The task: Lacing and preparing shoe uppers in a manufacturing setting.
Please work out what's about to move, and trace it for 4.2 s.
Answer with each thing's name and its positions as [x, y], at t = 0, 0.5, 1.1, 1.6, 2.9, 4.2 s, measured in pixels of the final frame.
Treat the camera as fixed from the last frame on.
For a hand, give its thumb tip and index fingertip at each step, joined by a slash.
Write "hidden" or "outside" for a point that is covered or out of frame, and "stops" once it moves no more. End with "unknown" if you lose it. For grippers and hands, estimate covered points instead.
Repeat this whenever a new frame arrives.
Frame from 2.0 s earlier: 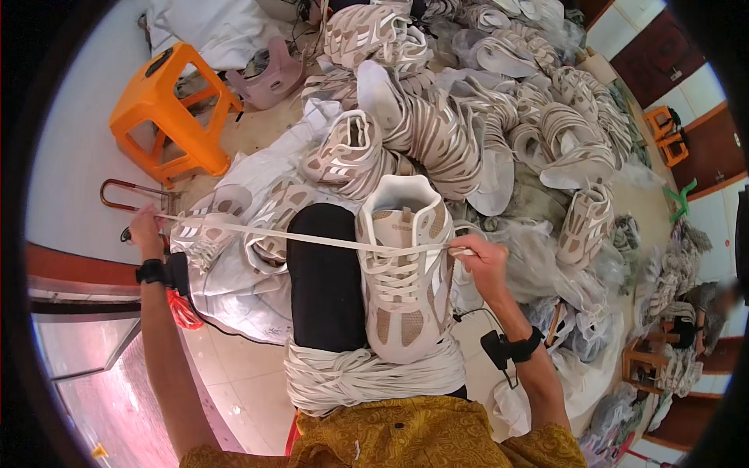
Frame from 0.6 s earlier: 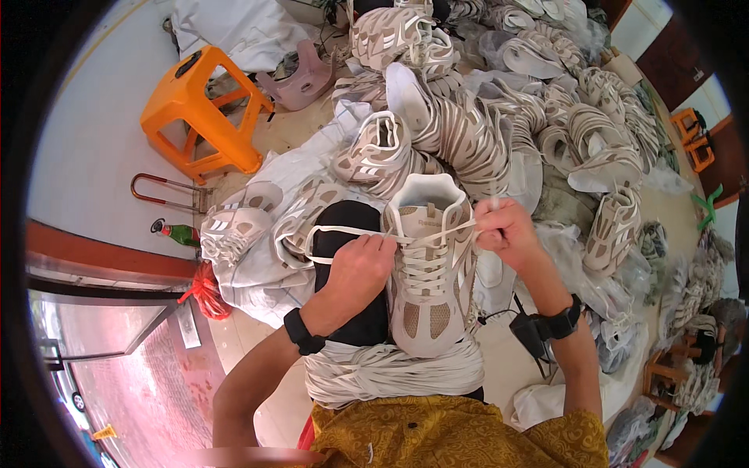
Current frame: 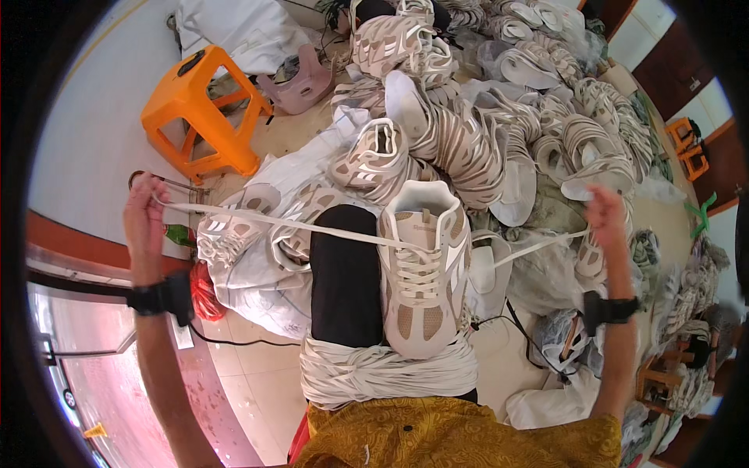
flat cream shoelace: [404, 246] [400, 252] [410, 252] [415, 247] [415, 258] [414, 274]
left hand: [152, 184]/[158, 173] [159, 190]/[161, 187] [164, 197]/[168, 195] [149, 202]/[153, 197] [395, 254]/[397, 248] [430, 240]/[432, 240]
right hand: [606, 191]/[595, 190] [563, 192]/[564, 180] [464, 242]/[459, 235] [590, 216]/[581, 190] [434, 256]/[425, 246] [450, 257]/[454, 257]

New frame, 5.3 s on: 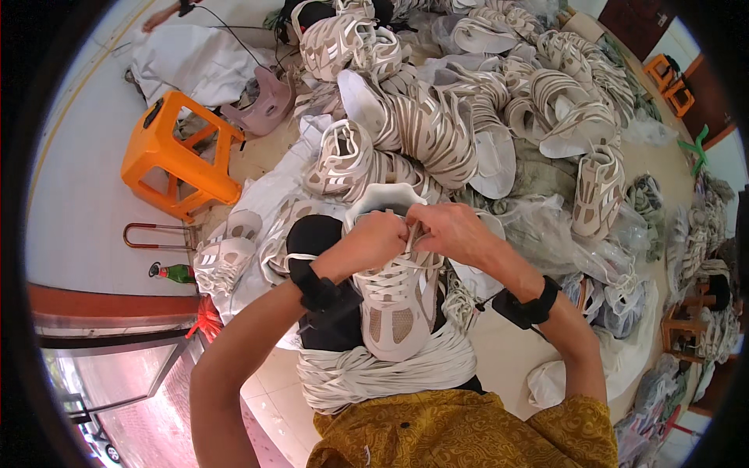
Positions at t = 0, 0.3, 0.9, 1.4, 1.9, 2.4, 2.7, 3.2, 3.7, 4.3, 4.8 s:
flat cream shoelace: [390, 269] [394, 258] [379, 244] [385, 236] [391, 232] [397, 236] [386, 251] [384, 256] [382, 258] [392, 249] [396, 248]
left hand: [400, 242]/[402, 241] [360, 249]/[357, 256] [303, 203]/[319, 192] [185, 218]/[189, 210] [196, 210]/[199, 201] [319, 211]/[323, 209] [355, 242]/[355, 244] [355, 239]/[354, 235] [351, 238]/[354, 234] [359, 239]/[352, 238] [382, 232]/[383, 229]
right hand: [424, 243]/[417, 222] [421, 244]/[412, 223] [435, 226]/[426, 224] [556, 158]/[543, 156] [588, 160]/[578, 158] [523, 170]/[517, 176] [381, 250]/[387, 244] [388, 261]/[393, 253] [385, 261]/[394, 254] [479, 198]/[471, 194] [419, 236]/[419, 233]

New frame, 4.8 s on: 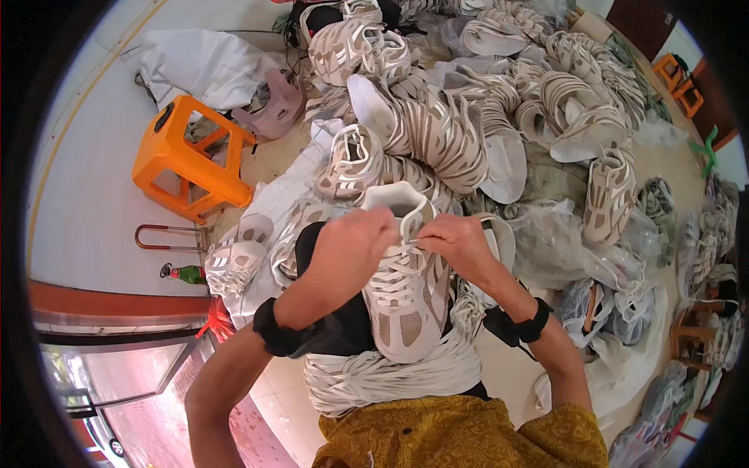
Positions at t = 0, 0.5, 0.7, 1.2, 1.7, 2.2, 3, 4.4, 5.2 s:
flat cream shoelace: [400, 255] [394, 276] [397, 271] [408, 268] [362, 248] [380, 262] [380, 262] hidden hidden
stack of laced beige shoe uppers: [497, 242] [497, 242] [497, 242] [497, 242] [497, 242] [496, 248] [437, 157] [394, 254] [389, 265]
left hand: [385, 241]/[386, 237] [400, 235]/[402, 237] [408, 238]/[409, 236] [400, 252]/[393, 254] [243, 210]/[250, 217] [313, 265]/[315, 263] [317, 224]/[325, 212] [350, 172]/[349, 168] [352, 192]/[348, 183]
right hand: [423, 244]/[423, 241] [418, 248]/[423, 247] [426, 244]/[429, 242] [426, 242]/[428, 235] [454, 259]/[443, 249] [491, 263]/[498, 256] [436, 216]/[424, 188] [447, 265]/[455, 216] [442, 230]/[423, 219]

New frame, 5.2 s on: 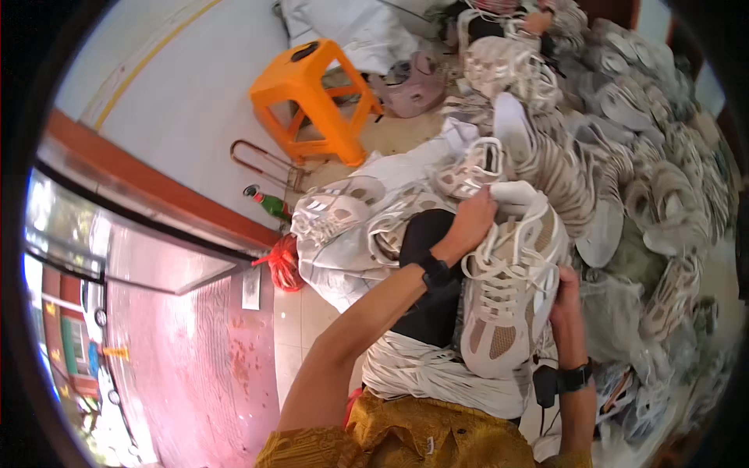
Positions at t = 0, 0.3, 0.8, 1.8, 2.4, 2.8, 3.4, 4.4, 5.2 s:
stack of laced beige shoe uppers: [513, 278] [510, 206] [413, 133] [335, 218] [351, 208] [356, 210] [350, 215] stops
stack of beige and white shoe uppers: [396, 222] [396, 222] [396, 222] [396, 222] [409, 239] [446, 177] [553, 155] [527, 290] [524, 288]
left hand: [492, 201]/[489, 190] [383, 174]/[378, 155] [344, 220]/[348, 197] [341, 229]/[341, 213] [359, 210]/[353, 206] [361, 211]/[356, 202] [491, 180]/[492, 178] [481, 296]/[489, 266] [489, 391]/[491, 380]
right hand: [554, 266]/[540, 250] [564, 186]/[544, 153] [429, 132]/[431, 123] [341, 221]/[336, 210] [442, 226]/[440, 214] [500, 184]/[491, 171] [571, 233]/[563, 192] [512, 342]/[505, 331] [558, 368]/[561, 366]

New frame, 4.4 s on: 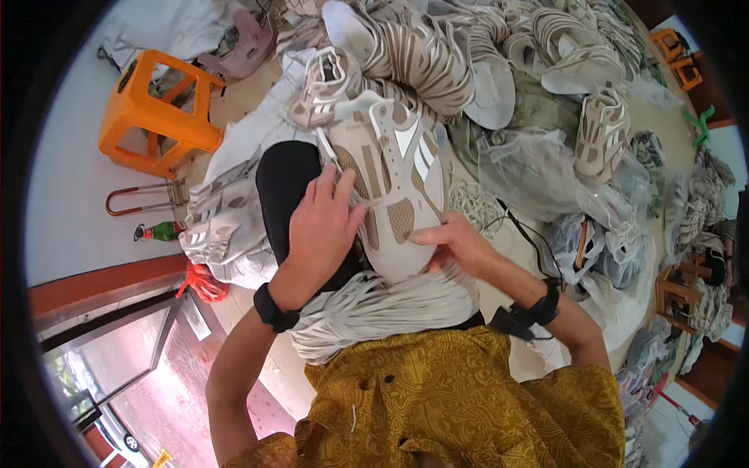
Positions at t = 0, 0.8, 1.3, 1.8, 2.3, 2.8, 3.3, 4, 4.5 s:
stack of beige and white shoe uppers: [386, 181] [371, 181] [371, 181] [371, 181] [371, 181] [371, 181] [356, 177] stops
flat cream shoelace: hidden [448, 284] [489, 225] [472, 212] [456, 173] [418, 193] [384, 208] stops
left hand: [359, 211]/[351, 175] [418, 312]/[414, 298] [374, 291]/[381, 305] [381, 294]/[380, 307] [367, 224]/[378, 246] [383, 201]/[409, 201] [406, 270]/[405, 234] [296, 179]/[300, 163] [374, 230]/[383, 218]
right hand: [420, 245]/[410, 235] [489, 253]/[490, 249] [602, 160]/[602, 152] [552, 145]/[551, 155] [554, 143]/[554, 131] [404, 243]/[394, 238] [400, 193]/[404, 190] [400, 195]/[402, 190] [402, 199]/[400, 194]

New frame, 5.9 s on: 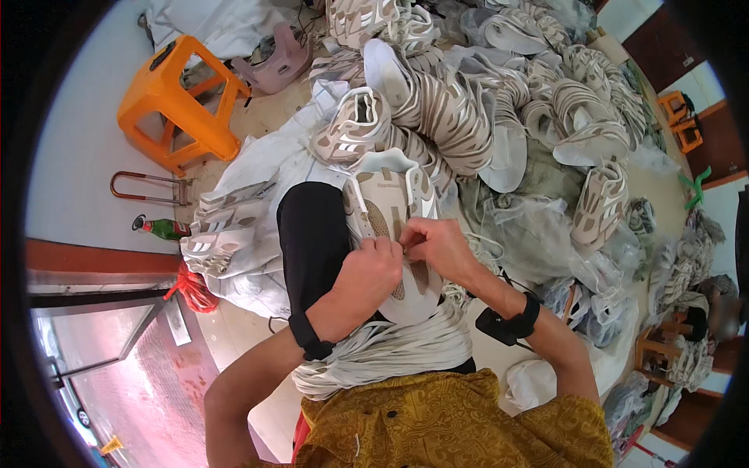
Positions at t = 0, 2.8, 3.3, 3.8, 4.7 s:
stack of beige and white shoe uppers: [394, 228] [406, 241] [406, 241] [406, 241] hidden
flat cream shoelace: [404, 250] [359, 234] [418, 232] hidden hidden
right hand: [411, 253]/[409, 242] [661, 177]/[660, 174] unknown

